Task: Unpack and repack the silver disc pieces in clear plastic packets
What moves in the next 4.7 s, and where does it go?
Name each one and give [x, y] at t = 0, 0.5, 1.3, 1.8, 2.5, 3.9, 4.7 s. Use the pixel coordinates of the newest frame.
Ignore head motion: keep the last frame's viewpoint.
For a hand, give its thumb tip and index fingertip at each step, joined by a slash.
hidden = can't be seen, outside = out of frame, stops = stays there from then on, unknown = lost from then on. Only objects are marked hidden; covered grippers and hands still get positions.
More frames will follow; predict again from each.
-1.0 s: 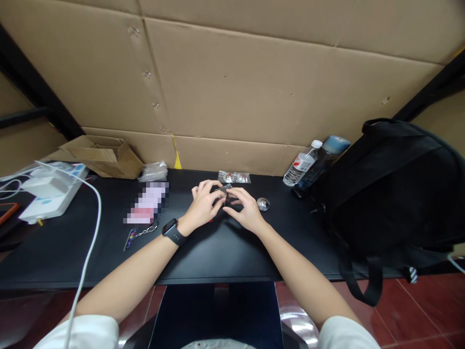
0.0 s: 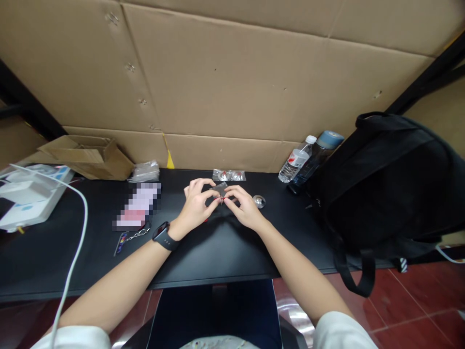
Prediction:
silver metal disc: [222, 199] [226, 209] [228, 217] stops
silver metal disc: [259, 202] [259, 202] [258, 200] [258, 201] [230, 193] [223, 198] [222, 202]
short red cord: [222, 201] [227, 204] [229, 216] stops
short red cord: hidden hidden [206, 206] [207, 194] [217, 194] [221, 199] [228, 200]
left hand: [219, 198]/[220, 198] [223, 209]/[226, 203] [207, 205]/[205, 206] [206, 195]/[204, 196] [217, 194]/[218, 194] [220, 198]/[220, 197] [225, 208]/[227, 198]
right hand: [226, 200]/[224, 200] [228, 203]/[227, 205] [256, 206]/[251, 195] [259, 205]/[253, 195] [231, 202]/[232, 185] [227, 200]/[225, 200] [234, 199]/[232, 200]

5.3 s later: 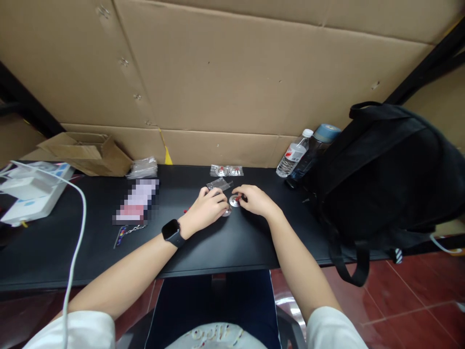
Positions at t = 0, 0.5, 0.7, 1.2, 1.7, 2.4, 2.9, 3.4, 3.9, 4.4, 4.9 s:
silver metal disc: [226, 210] [221, 208] [221, 199] [219, 187] [220, 190] [238, 176] [238, 197] [228, 201] [224, 199] [225, 195] hidden
silver metal disc: [235, 201] [236, 201] [235, 201] [231, 183] [223, 189] [239, 176] [239, 195] [228, 200] [224, 198] [226, 194] hidden
short red cord: [223, 205] [220, 201] [219, 199] [216, 188] [223, 183] [233, 177] hidden hidden hidden hidden hidden
short red cord: [238, 198] [238, 199] [237, 195] [234, 183] [226, 189] [244, 180] [238, 193] [228, 197] [228, 196] [227, 192] hidden
left hand: [227, 208]/[229, 210] [218, 203]/[221, 205] [217, 197]/[220, 198] [213, 188]/[214, 188] [217, 190]/[217, 190] [220, 201]/[223, 194] [221, 211]/[229, 204] [219, 216]/[228, 209] [217, 215]/[227, 210] [216, 216]/[227, 210] [207, 206]/[221, 206]
right hand: [241, 199]/[233, 195] [240, 198]/[238, 202] [238, 198]/[238, 202] [236, 183]/[235, 184] [226, 189]/[227, 189] [237, 183]/[239, 170] [236, 203]/[233, 194] [230, 207]/[227, 197] [229, 201]/[227, 197] [226, 199]/[226, 190] [227, 196]/[224, 186]

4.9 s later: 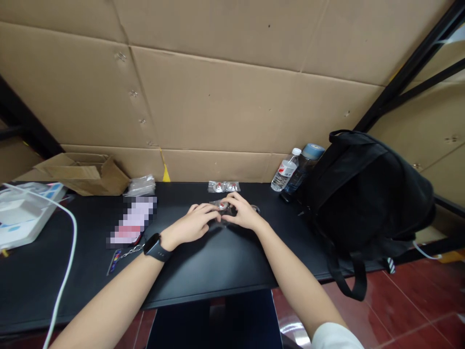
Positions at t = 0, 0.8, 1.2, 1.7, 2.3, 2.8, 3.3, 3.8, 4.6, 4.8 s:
clear plastic packet: [222, 208] [219, 205] [217, 208] [213, 208] [195, 202] [196, 199] [194, 193] [195, 187] stops
left hand: [206, 223]/[220, 223] [210, 208]/[210, 200] [210, 212]/[216, 209] [206, 206]/[207, 206] [192, 205]/[194, 201] [195, 207]/[200, 199] [195, 202]/[198, 195] [176, 186]/[178, 179] [142, 193]/[146, 187] [146, 192]/[146, 191]
right hand: [226, 212]/[223, 202] [227, 208]/[227, 210] [225, 210]/[220, 204] [219, 207]/[217, 197] [229, 210]/[225, 207] [229, 208]/[225, 209] [236, 200]/[233, 201] [249, 195]/[245, 195] [246, 199]/[242, 199] [245, 200]/[242, 199]

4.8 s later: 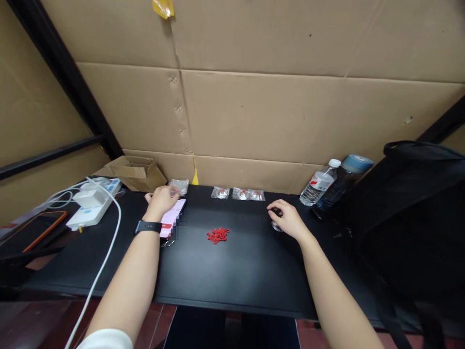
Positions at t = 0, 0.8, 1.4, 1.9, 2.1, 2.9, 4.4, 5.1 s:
clear plastic packet: hidden hidden [189, 186] [239, 213] [239, 213] [247, 223] [249, 214] [248, 214]
left hand: [178, 193]/[177, 192] [177, 191]/[177, 191] [190, 186]/[193, 184] [234, 218]/[232, 219] [229, 234]/[227, 230] [232, 219]/[231, 222] [234, 218]/[234, 219] [235, 216]/[235, 212]
right hand: [270, 212]/[267, 210] [270, 213]/[266, 211] [271, 213]/[268, 209] [271, 223]/[268, 211] [265, 223]/[262, 211] [258, 227]/[252, 227] [250, 224]/[250, 215] [279, 231]/[273, 214]

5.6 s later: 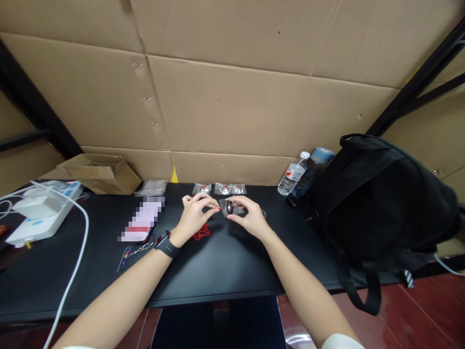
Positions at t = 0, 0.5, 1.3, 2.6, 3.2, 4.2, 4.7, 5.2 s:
silver metal disc: [230, 207] [221, 209] [220, 209] [228, 235] stops
silver metal disc: hidden [258, 214] [258, 214] [258, 214] [258, 213] [232, 208] [223, 209] [222, 209]
short red cord: [219, 208] [219, 209] [217, 209] [230, 233] stops
left hand: [219, 208]/[217, 207] [218, 208]/[218, 205] [217, 208]/[219, 204] [205, 212]/[204, 214] [210, 227]/[207, 228] [218, 209]/[217, 205] [220, 209]/[221, 210] [219, 209]/[221, 209]
right hand: [228, 216]/[229, 200] [219, 221]/[223, 202] [223, 214]/[222, 210] [231, 232]/[233, 232] [259, 220]/[256, 209] [232, 218]/[230, 203] [221, 221]/[225, 201] [226, 213]/[225, 213]

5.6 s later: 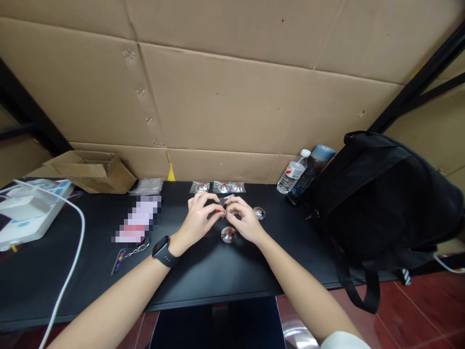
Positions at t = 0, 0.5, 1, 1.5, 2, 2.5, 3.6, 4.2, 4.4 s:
clear plastic packet: [228, 200] [228, 200] [228, 200] [228, 200] [228, 200] [228, 200] [233, 207] [234, 216] [234, 214]
silver metal disc: [229, 235] [229, 235] [229, 235] [228, 235] [231, 221] [233, 201] [246, 195] [243, 202] [243, 205]
silver metal disc: [224, 211] [221, 217] [219, 220] [203, 210] [214, 207] [221, 202] [245, 195] [243, 203] [242, 206]
short red cord: [230, 232] [230, 232] [230, 232] [230, 232] [233, 218] [236, 200] [252, 196] [249, 203] [248, 205]
short red cord: [222, 211] [226, 214] [220, 216] [201, 208] [210, 204] [216, 200] hidden hidden hidden
left hand: [222, 211]/[223, 212] [224, 224]/[226, 210] [222, 218]/[221, 217] [203, 207]/[203, 207] [210, 201]/[210, 203] [216, 198]/[217, 203] [228, 218]/[228, 214] [229, 228]/[228, 225] [229, 232]/[233, 227]
right hand: [226, 214]/[225, 216] [228, 215]/[228, 216] [227, 219]/[227, 219] [231, 234]/[230, 234] [235, 218]/[235, 222] [237, 202]/[235, 205] [242, 200]/[244, 188] [242, 208]/[239, 196] [241, 212]/[239, 200]

